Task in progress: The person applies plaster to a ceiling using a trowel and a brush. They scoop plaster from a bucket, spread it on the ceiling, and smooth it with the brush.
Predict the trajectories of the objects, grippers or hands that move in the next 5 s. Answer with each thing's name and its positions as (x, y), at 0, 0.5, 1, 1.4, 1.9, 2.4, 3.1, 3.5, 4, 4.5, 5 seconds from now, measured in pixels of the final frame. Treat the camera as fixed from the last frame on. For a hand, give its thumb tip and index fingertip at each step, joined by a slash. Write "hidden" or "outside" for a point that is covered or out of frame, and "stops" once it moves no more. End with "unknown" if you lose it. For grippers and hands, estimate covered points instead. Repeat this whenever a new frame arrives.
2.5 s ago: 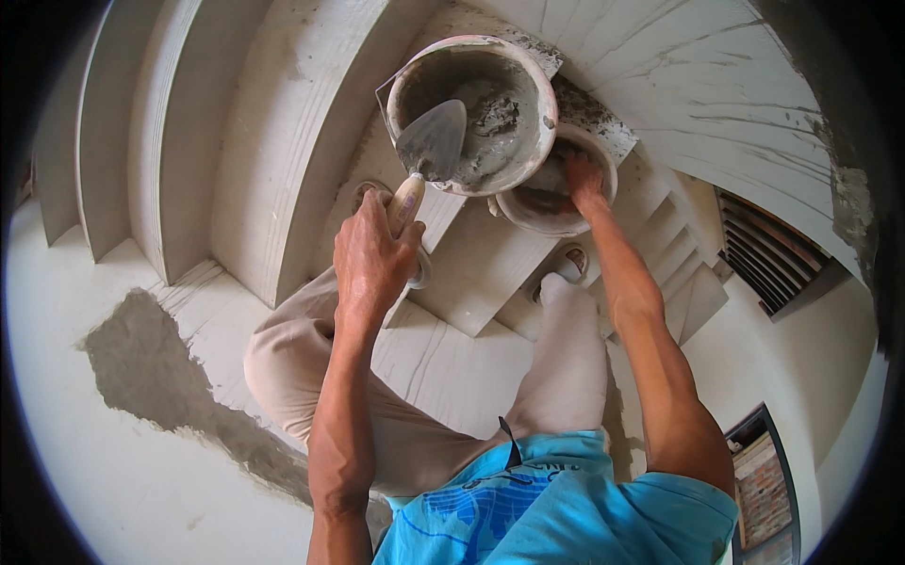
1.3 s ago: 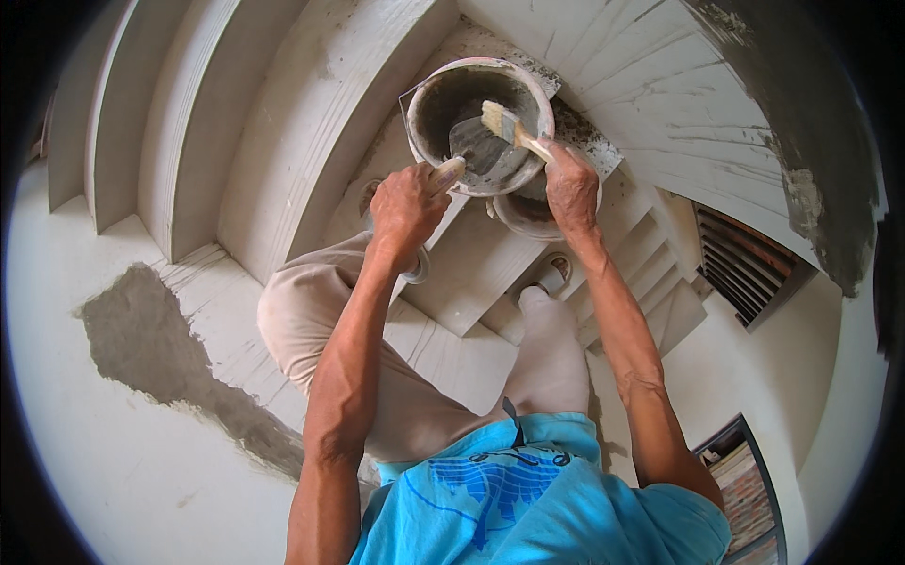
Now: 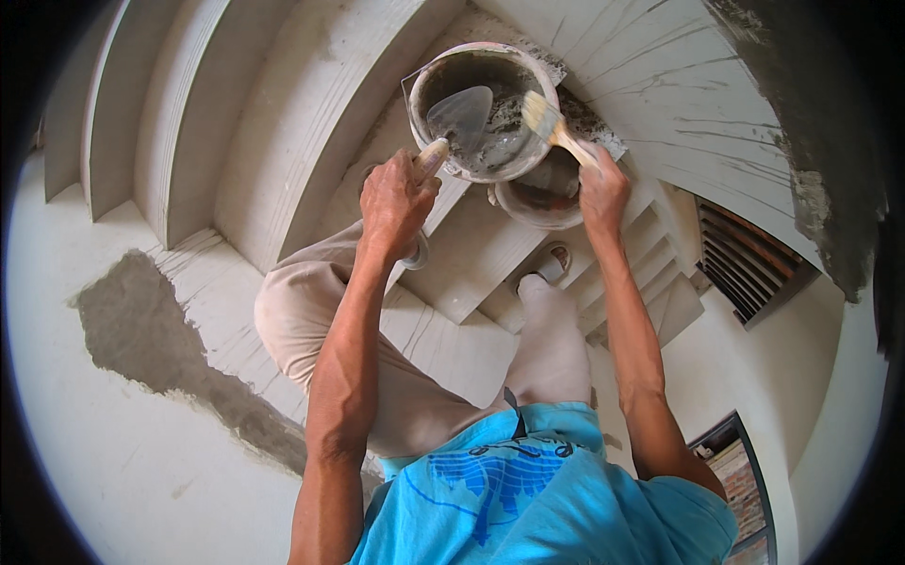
metal trowel with wooden handle: (448, 130) (457, 123) (450, 124) (471, 110) (457, 94) (454, 96) (451, 117) (454, 129) (458, 134) (452, 131) (449, 140)
paintbrush with wooden handle: (552, 127) (562, 157) (567, 163) (563, 151) (513, 138) (519, 118) (479, 109) (476, 115) (481, 119) (494, 114) (460, 129)
left hand: (436, 186)/(414, 165) (429, 186)/(410, 167) (435, 186)/(410, 168) (455, 175)/(430, 147) (436, 162)/(422, 138) (435, 165)/(418, 139) (426, 179)/(418, 134) (423, 185)/(423, 142) (411, 185)/(426, 147) (403, 183)/(418, 147) (407, 180)/(418, 153)
right hand: (591, 164)/(584, 146) (580, 180)/(578, 161) (586, 182)/(583, 172) (599, 209)/(591, 175) (554, 176)/(541, 150) (554, 154)/(543, 133) (535, 138)/(518, 117) (535, 137)/(515, 117) (553, 131)/(527, 115) (568, 132)/(537, 115) (537, 145)/(510, 126)

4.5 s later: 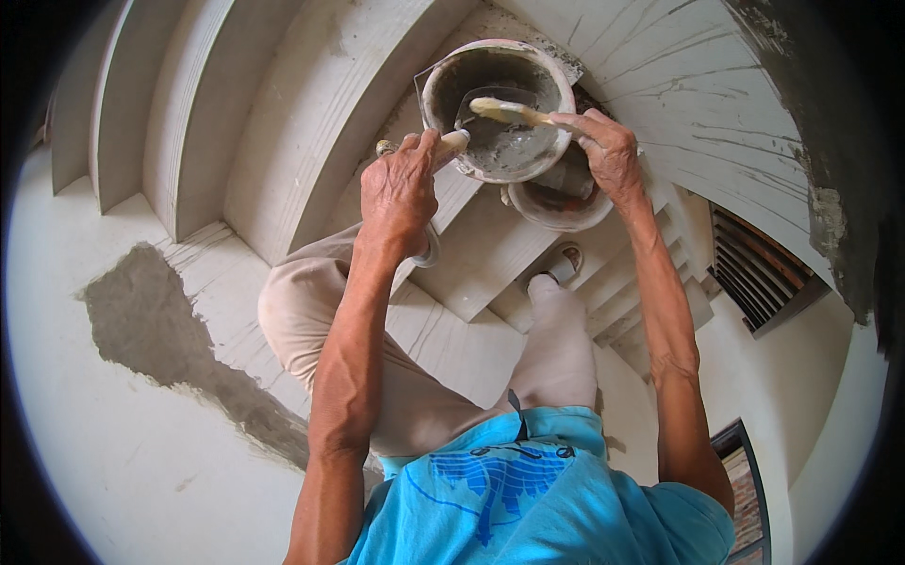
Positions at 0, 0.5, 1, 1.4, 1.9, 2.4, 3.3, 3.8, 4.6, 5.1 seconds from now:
metal trowel with wooden handle: (467, 130) (464, 138) (455, 122) (452, 121) (455, 120) (452, 112) (473, 112) (482, 119) (474, 117) (465, 124)
paintbrush with wooden handle: (511, 113) (475, 127) (520, 110) (546, 112) (574, 129) (583, 166) (605, 186) (533, 113) (540, 120) (505, 128)
left hand: (416, 182)/(431, 146) (420, 179)/(432, 152) (418, 174)/(419, 147) (420, 178)/(409, 150) (429, 174)/(408, 155) (430, 139)/(430, 142) (443, 158)/(449, 176) stops
right hand: (585, 134)/(555, 116) (553, 147)/(526, 126) (572, 141)/(550, 117) (580, 147)/(564, 122) (617, 184)/(609, 153) (601, 196)/(598, 181) (630, 228)/(630, 204) (588, 172)/(575, 140) (591, 183)/(576, 146) (564, 184)/(553, 153)

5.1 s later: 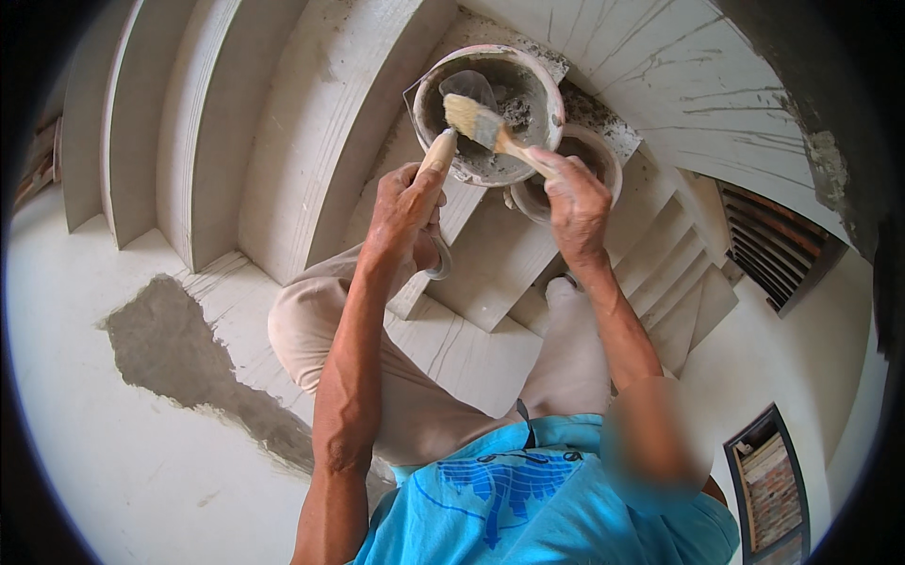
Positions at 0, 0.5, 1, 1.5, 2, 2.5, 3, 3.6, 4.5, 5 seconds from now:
metal trowel with wooden handle: (451, 131) (448, 116) (464, 124) (460, 126) (474, 127) (473, 132) (468, 133) (473, 131) (460, 146) (460, 143)
paintbrush with wooden handle: (489, 130) (522, 141) (547, 104) (522, 117) (532, 103) (500, 99) (497, 123) (511, 107) (578, 154) (579, 151)
left hand: (439, 166)/(443, 188) (427, 159)/(438, 177) (435, 174)/(440, 191) (434, 175)/(437, 192) (442, 176)/(443, 191) (444, 179)/(438, 195) (438, 177)/(434, 195) (442, 181)/(437, 194) (437, 189)/(417, 178) (415, 212)/(410, 175)
right hand: (557, 177)/(539, 147) (585, 188)/(567, 159) (601, 160)/(584, 129) (591, 172)/(571, 140) (591, 152)/(576, 122) (571, 148)/(546, 119) (574, 169)/(548, 138) (575, 155)/(555, 128) (594, 169)/(588, 156) (594, 164)/(589, 153)

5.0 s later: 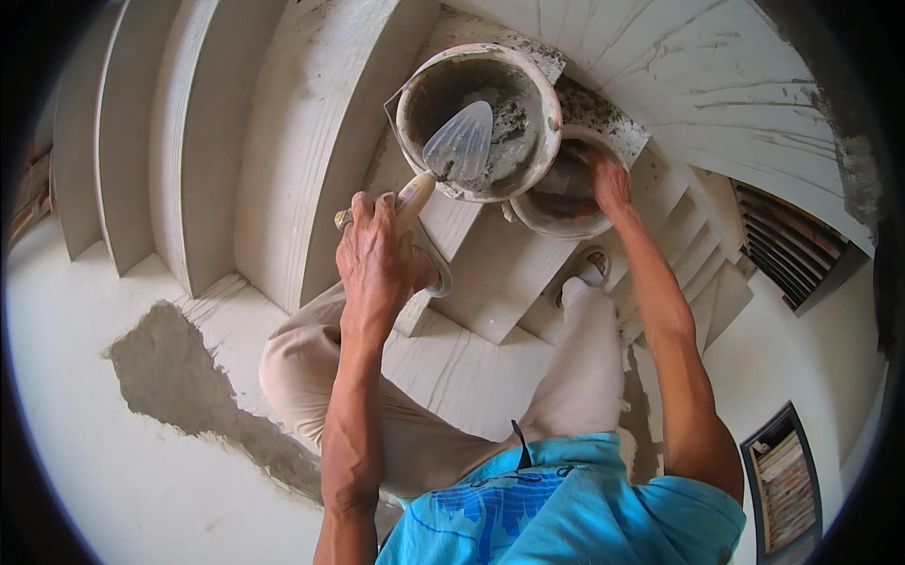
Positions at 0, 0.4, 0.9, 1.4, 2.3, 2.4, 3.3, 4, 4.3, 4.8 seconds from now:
metal trowel with wooden handle: (444, 160) (447, 153) (466, 156) (451, 164) (400, 121) (402, 121) (417, 115) (418, 119) (425, 123) (433, 109)
paintbrush with wooden handle: (581, 154) (617, 196) (551, 127) (518, 131) (549, 195) (556, 196) (833, 166) (841, 202) (832, 163) (851, 180)
left hand: (400, 238)/(391, 199) (399, 225)/(396, 194) (404, 228)/(409, 191) (385, 224)/(392, 185) (353, 206)/(344, 176) (353, 205)/(344, 177) (370, 195)/(359, 170) (373, 196)/(358, 167) (372, 199)/(358, 172) (379, 193)/(366, 160)
right hand: (598, 168)/(592, 156) (650, 244)/(646, 217) (597, 169)/(585, 144) (567, 168)/(556, 142) (590, 253)/(572, 230) (589, 255)/(571, 234) (804, 236)/(781, 218) (811, 243)/(799, 231) (810, 232)/(791, 227) (820, 246)/(806, 240)

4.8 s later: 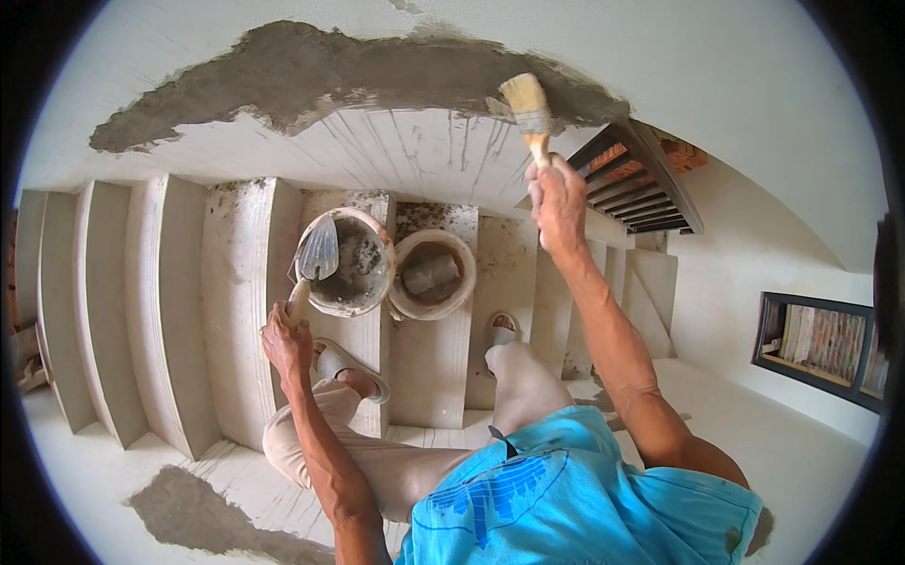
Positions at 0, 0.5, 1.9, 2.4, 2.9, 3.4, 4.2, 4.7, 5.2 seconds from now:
paintbrush with wooden handle: (533, 120) (494, 116) (567, 112) (573, 108) (516, 99) (524, 96) (563, 121) (579, 117) (621, 138)
right hand: (545, 175)/(534, 183) (517, 164)/(510, 176) (579, 164)/(571, 177) (599, 159)/(608, 174) (551, 146)/(565, 165) (549, 149)/(540, 165) (582, 171)/(569, 183) (596, 162)/(583, 175) (624, 177)/(612, 188)

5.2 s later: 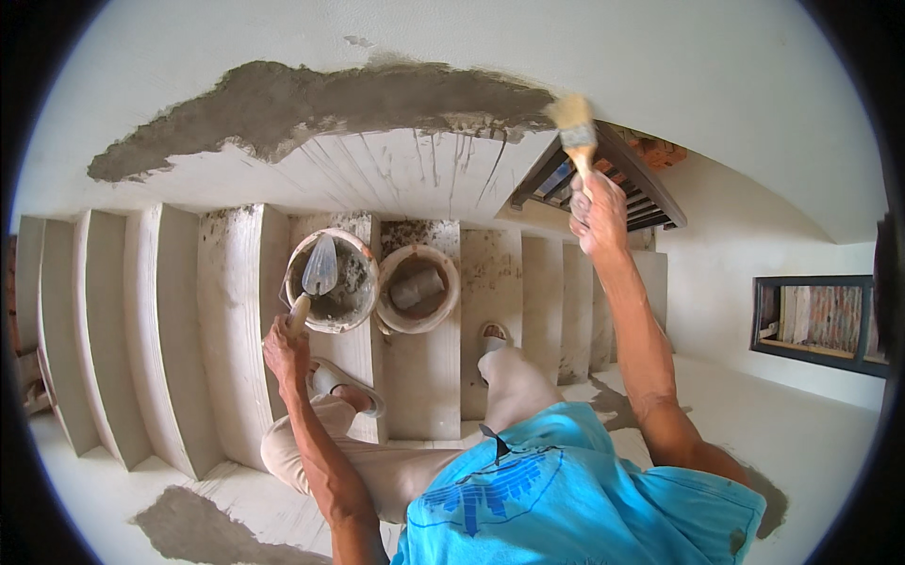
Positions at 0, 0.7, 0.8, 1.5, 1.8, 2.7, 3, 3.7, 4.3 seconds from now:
metal trowel with wooden handle: (315, 281) (317, 280) (315, 281) (310, 283) (313, 281) (318, 281) (316, 281) (403, 231) (492, 166)
paintbrush with wooden handle: (577, 137) (582, 131) (594, 154) (495, 148) (494, 132) (531, 120) (527, 135) (574, 253) (579, 284)
left hand: (301, 334)/(290, 318) (303, 332)/(292, 318) (303, 333)/(291, 320) (301, 335)/(289, 321) (300, 334)/(289, 318) (300, 337)/(292, 318) (302, 335)/(292, 314) (402, 313)/(388, 294) (507, 237)/(489, 224)
right hand: (584, 174)/(574, 186) (595, 168)/(583, 178) (600, 191)/(588, 199) (523, 186)/(525, 185) (523, 171)/(514, 178) (559, 169)/(559, 165) (560, 172)/(563, 165) (578, 283)/(567, 287) (584, 313)/(580, 318)

